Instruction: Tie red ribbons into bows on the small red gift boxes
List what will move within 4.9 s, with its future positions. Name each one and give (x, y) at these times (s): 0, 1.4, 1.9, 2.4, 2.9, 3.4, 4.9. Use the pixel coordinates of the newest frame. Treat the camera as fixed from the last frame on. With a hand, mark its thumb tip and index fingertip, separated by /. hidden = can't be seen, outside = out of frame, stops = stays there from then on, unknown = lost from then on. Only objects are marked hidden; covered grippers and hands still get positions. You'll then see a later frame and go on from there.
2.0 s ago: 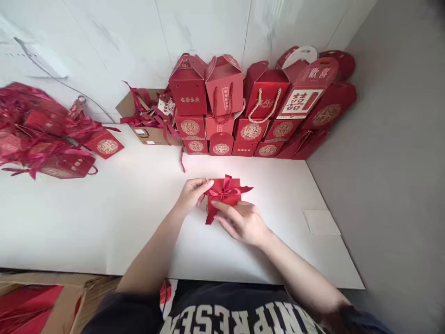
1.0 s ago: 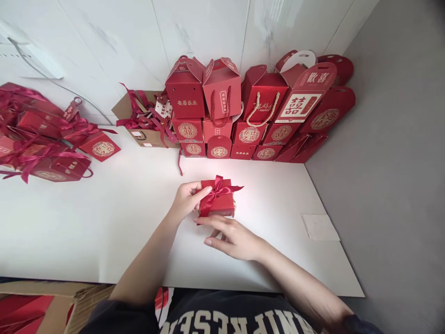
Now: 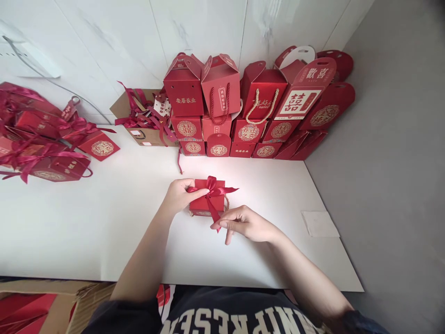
small red gift box with ribbon bow: (208, 198) (223, 213) (176, 191) (45, 178) stops
red gable-top box with gold lettering: (185, 88) (185, 88) (185, 88) (185, 88) (185, 88) (185, 88) (171, 133)
left hand: (207, 190)/(192, 196) (200, 219)/(209, 180) (183, 196)/(179, 175) (130, 179)/(94, 181) (139, 169)/(128, 161) (132, 166)/(117, 164) (185, 159)/(131, 128)
right hand: (221, 223)/(213, 231) (250, 179)/(246, 201) (252, 176)/(246, 192) (245, 180)/(243, 195) (242, 183)/(242, 197) stops

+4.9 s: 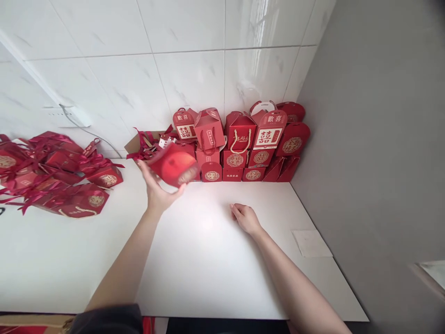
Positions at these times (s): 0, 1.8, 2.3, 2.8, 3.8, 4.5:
red gable-top box with gold lettering: (172, 165) (159, 131) (182, 131) stops
red floral gift box with white characters: (275, 170) (275, 170) (276, 168) (274, 175) (215, 204) (214, 210)
left hand: (183, 185)/(143, 163) (181, 144)/(137, 139) (202, 176)/(184, 161) (199, 185)/(185, 173) (223, 217)/(210, 190) (214, 218)/(206, 198)
right hand: (233, 205)/(234, 219) (231, 207)/(234, 220) (283, 172)/(285, 169) (283, 167)/(286, 169) (232, 194)/(224, 199) (221, 196)/(215, 200)

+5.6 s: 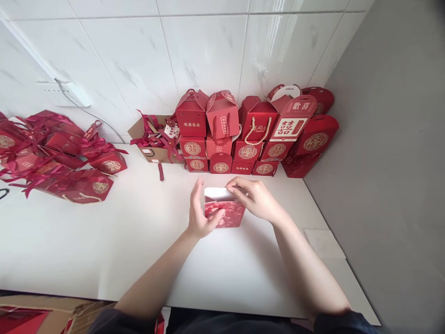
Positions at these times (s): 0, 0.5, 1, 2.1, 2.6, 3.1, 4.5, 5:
red floral gift box with white characters: (225, 209) (224, 206) (225, 201) (226, 200) (226, 199) (227, 203) (230, 199) (230, 199)
red strap handle with gold stud: (161, 172) (161, 172) (161, 172) (161, 172) (162, 174) (165, 184) (173, 173) (230, 168)
red strap with flower-shaped piece: hidden hidden (171, 181) hidden (142, 112) stops
left hand: (221, 209)/(206, 187) (220, 204)/(219, 200) (194, 186)/(192, 183) unknown
right hand: (232, 188)/(230, 193) (236, 195)/(243, 200) (238, 191)/(245, 199) (239, 192)/(245, 200) (239, 192)/(246, 199) (239, 195)/(247, 201) (247, 191)/(242, 188) (248, 178)/(241, 176)

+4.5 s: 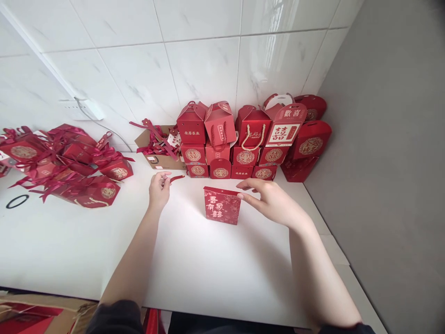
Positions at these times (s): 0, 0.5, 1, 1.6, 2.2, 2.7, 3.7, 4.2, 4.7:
red strap handle with gold stud: (175, 178) (223, 172) (234, 176) (239, 187) (232, 191) (231, 184) (232, 187) (225, 191) (230, 190)
left hand: (168, 178)/(170, 173) (208, 168)/(207, 165) (219, 179)/(225, 178) (224, 188)/(236, 189) (224, 190)/(235, 190) (226, 188)/(233, 182) (226, 189)/(231, 182) (221, 187)/(227, 185) (225, 192)/(231, 190)
right hand: (242, 194)/(238, 191) (240, 181)/(235, 179) (248, 176)/(243, 178) (248, 187)/(242, 183) (243, 193)/(238, 191) (241, 190)/(237, 185) (238, 188)/(233, 188) (242, 189)/(238, 188) (238, 192)/(234, 189)

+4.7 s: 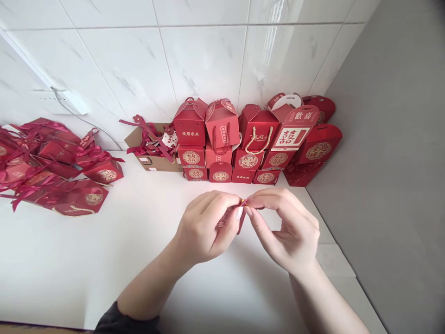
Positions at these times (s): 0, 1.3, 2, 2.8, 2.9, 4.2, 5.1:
red strap handle with gold stud: (243, 210) (247, 216) (248, 215) (251, 225) (250, 228) (249, 229) (243, 198)
left hand: (236, 210)/(244, 210) (242, 227)/(250, 219) (242, 218)/(255, 214) (241, 213)/(250, 212) (242, 215)/(246, 217) (246, 198)/(245, 205) (229, 193)/(230, 190)
right hand: (251, 211)/(249, 210) (256, 222)/(249, 222) (256, 217)/(252, 215) (263, 212)/(256, 202) (256, 215)/(246, 205) (252, 199)/(246, 194) (244, 200)/(244, 207)

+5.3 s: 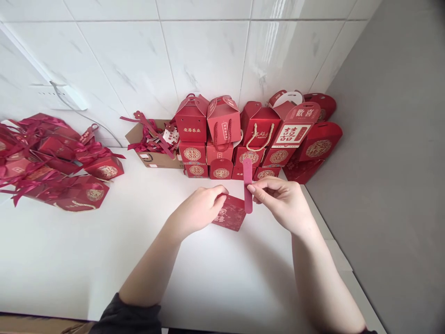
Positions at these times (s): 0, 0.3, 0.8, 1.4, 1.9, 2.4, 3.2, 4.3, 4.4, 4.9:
red floral gift box with white characters: (230, 212) (233, 213) (235, 218) (235, 217) (232, 216) (232, 216) (232, 216) (233, 200) (236, 197) (231, 207)
red strap handle with gold stud: (248, 186) (250, 181) (236, 194) (237, 197) (219, 168) (224, 172) (227, 171) (251, 166) (251, 164) (252, 169)
left hand: (227, 196)/(230, 199) (233, 203)/(242, 192) (230, 208)/(231, 209) (232, 216)/(233, 214) (233, 182)/(233, 189) (236, 187)/(236, 194) (233, 191)/(229, 198) (228, 183)/(225, 186) (229, 182)/(224, 186) (233, 189)/(230, 193)
right hand: (249, 189)/(249, 196) (254, 187)/(251, 186) (252, 185)/(240, 182) (248, 187)/(239, 184) (247, 192)/(244, 192) (237, 200)/(241, 200) (240, 194)/(242, 188) (245, 194)/(249, 194) (244, 193)/(246, 192) (240, 194)/(239, 190)

